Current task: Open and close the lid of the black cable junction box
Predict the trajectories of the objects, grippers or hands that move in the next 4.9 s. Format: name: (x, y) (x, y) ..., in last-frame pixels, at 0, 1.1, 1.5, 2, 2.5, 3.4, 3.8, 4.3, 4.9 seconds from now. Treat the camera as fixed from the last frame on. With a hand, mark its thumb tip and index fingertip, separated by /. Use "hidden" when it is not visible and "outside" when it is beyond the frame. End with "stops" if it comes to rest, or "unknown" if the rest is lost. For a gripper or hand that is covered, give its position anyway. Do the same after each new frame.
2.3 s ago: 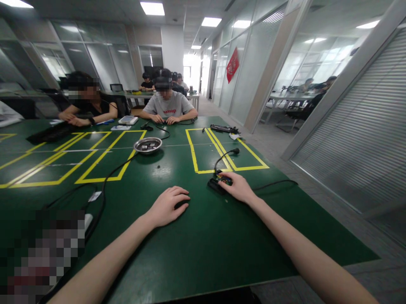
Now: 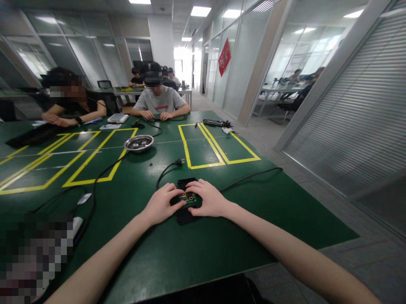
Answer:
green circuit board with black power cable: (188, 198) (187, 194) (187, 187) (190, 199) (190, 215) (189, 205) (189, 205) (190, 204) (189, 199)
black junction box base: (187, 216) (187, 216) (187, 216) (187, 216) (187, 216) (187, 216) (190, 209) (190, 207) (189, 203)
left hand: (185, 201)/(185, 195) (173, 192)/(172, 196) (165, 181)/(156, 196) (164, 187)/(150, 197) (166, 194)/(152, 202) (168, 195)/(156, 206) (176, 197)/(167, 208) (178, 194)/(169, 205) (183, 208)/(183, 186)
right hand: (189, 211)/(184, 195) (204, 190)/(208, 192) (215, 173)/(229, 180) (212, 177)/(228, 183) (207, 187)/(224, 190) (210, 186)/(224, 190) (202, 197)/(210, 203) (198, 191)/(203, 198) (197, 187)/(192, 181)

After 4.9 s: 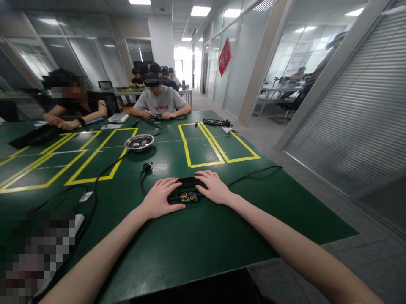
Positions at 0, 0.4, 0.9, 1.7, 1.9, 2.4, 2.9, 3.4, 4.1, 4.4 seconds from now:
black junction box lid: (187, 182) (186, 189) (188, 195) (190, 198) (190, 197) (189, 197) (183, 194) (188, 191) (183, 197) (214, 160)
black junction box base: (188, 201) (188, 201) (188, 201) (190, 203) (190, 203) (189, 202) (185, 200) (188, 197) (185, 202) (213, 163)
left hand: (183, 207)/(183, 185) (182, 205)/(183, 182) (183, 205)/(184, 196) (189, 207)/(189, 194) (188, 205)/(188, 195) (189, 204)/(187, 198) (186, 196)/(183, 203) (188, 200)/(186, 192) (188, 197)/(186, 195) (181, 195)/(187, 182)
right hand: (196, 186)/(192, 180) (198, 191)/(195, 185) (198, 202)/(198, 196) (197, 206)/(189, 195) (197, 205)/(189, 195) (193, 204)/(187, 195) (198, 197)/(184, 196) (194, 199)/(188, 189) (191, 207)/(180, 194) (212, 165)/(212, 157)

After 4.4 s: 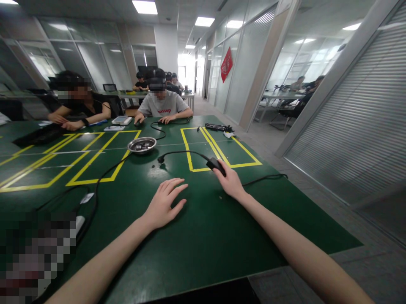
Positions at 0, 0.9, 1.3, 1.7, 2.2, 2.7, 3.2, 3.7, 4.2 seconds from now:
green circuit board with black power cable: hidden hidden hidden (246, 168) (248, 167) (255, 162) (228, 170) (195, 205) (197, 199)
black junction box lid: (216, 165) (250, 162) (250, 163) (251, 163) (251, 165) (248, 166) (223, 170) (180, 207) (189, 189)
black junction box base: (214, 168) (248, 165) (248, 166) (244, 169) (244, 169) (245, 170) (221, 175) (199, 221) (197, 214)
left hand: (183, 200)/(189, 186) (184, 206)/(190, 199) (185, 206)/(189, 201) (184, 206)/(189, 203) (184, 206)/(189, 204) (184, 206)/(189, 204) (185, 205)/(191, 200) (190, 217)/(190, 204) (189, 215)/(190, 193)
right hand: (213, 170)/(214, 162) (245, 164)/(252, 159) (246, 163)/(252, 161) (255, 161)/(256, 159) (241, 165)/(246, 165) (248, 162)/(253, 161) (225, 175)/(224, 169) (195, 214)/(188, 203) (201, 206)/(199, 195)

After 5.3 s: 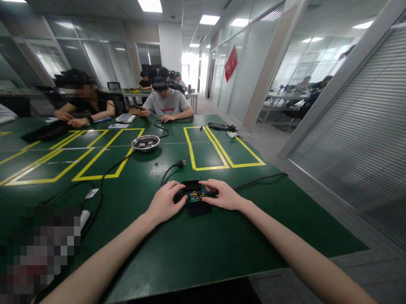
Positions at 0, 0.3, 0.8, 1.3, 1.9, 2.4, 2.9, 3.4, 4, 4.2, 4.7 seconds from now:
black junction box lid: (192, 185) (193, 182) (193, 182) (193, 182) (193, 182) (193, 182) (193, 182) (193, 185) (197, 195) stops
left hand: (184, 196)/(187, 188) (184, 194)/(185, 191) (184, 194)/(188, 189) (183, 191)/(186, 188) (180, 203)/(179, 204) (184, 205)/(185, 205) (191, 212)/(185, 209) (189, 205)/(190, 181) (189, 206)/(194, 193) stops
right hand: (201, 200)/(196, 185) (201, 203)/(196, 187) (201, 199)/(196, 187) (203, 189)/(200, 183) (205, 194)/(210, 201) (203, 192)/(210, 200) (201, 190)/(204, 195) (200, 189)/(197, 189) (203, 198)/(198, 194) (201, 205)/(199, 196) (201, 209)/(196, 195)

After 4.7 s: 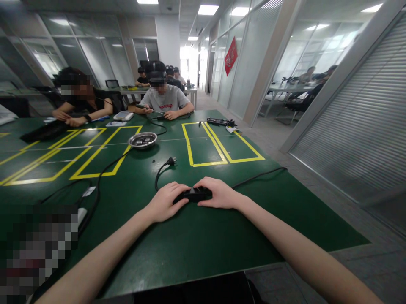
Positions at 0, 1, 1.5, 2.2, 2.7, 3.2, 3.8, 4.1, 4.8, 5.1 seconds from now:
black junction box lid: (195, 193) (193, 197) (197, 196) (193, 195) (191, 191) (193, 191) (195, 185) (233, 152) (253, 155) (252, 156)
black junction box base: (196, 198) (193, 202) (197, 201) (193, 200) (191, 195) (193, 196) (195, 190) (232, 156) (252, 159) (251, 159)
left hand: (187, 199)/(191, 192) (191, 203)/(193, 195) (190, 203)/(193, 194) (189, 201)/(187, 195) (188, 195)/(188, 191) (188, 196)/(187, 192) (187, 196)/(187, 178) (186, 198)/(188, 183) stops
right hand: (199, 205)/(194, 191) (192, 207)/(191, 196) (194, 205)/(190, 193) (197, 202)/(189, 191) (193, 196)/(189, 190) (193, 198)/(188, 189) (196, 191)/(190, 177) (229, 156)/(232, 148) (249, 158)/(257, 159) (248, 158)/(256, 156)

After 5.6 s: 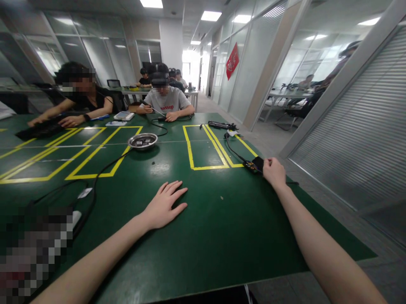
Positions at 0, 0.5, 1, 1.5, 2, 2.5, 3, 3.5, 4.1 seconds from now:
green circuit board with black power cable: (252, 166) (254, 165) (263, 162) (255, 165) (192, 201) (191, 203) (190, 201) (186, 199) (185, 199)
black junction box lid: (258, 162) (258, 166) (257, 164) (249, 168) (181, 201) (186, 191) (185, 188) stops
black junction box base: (250, 169) (250, 169) (253, 169) (244, 171) (193, 219) (187, 217) stops
right hand: (263, 159)/(263, 160) (253, 162)/(262, 160) (255, 161)/(260, 160) (247, 165)/(251, 164) (190, 203)/(187, 197) (194, 208)/(187, 199) (199, 200)/(201, 201) (194, 198)/(196, 199) (194, 200)/(196, 199)

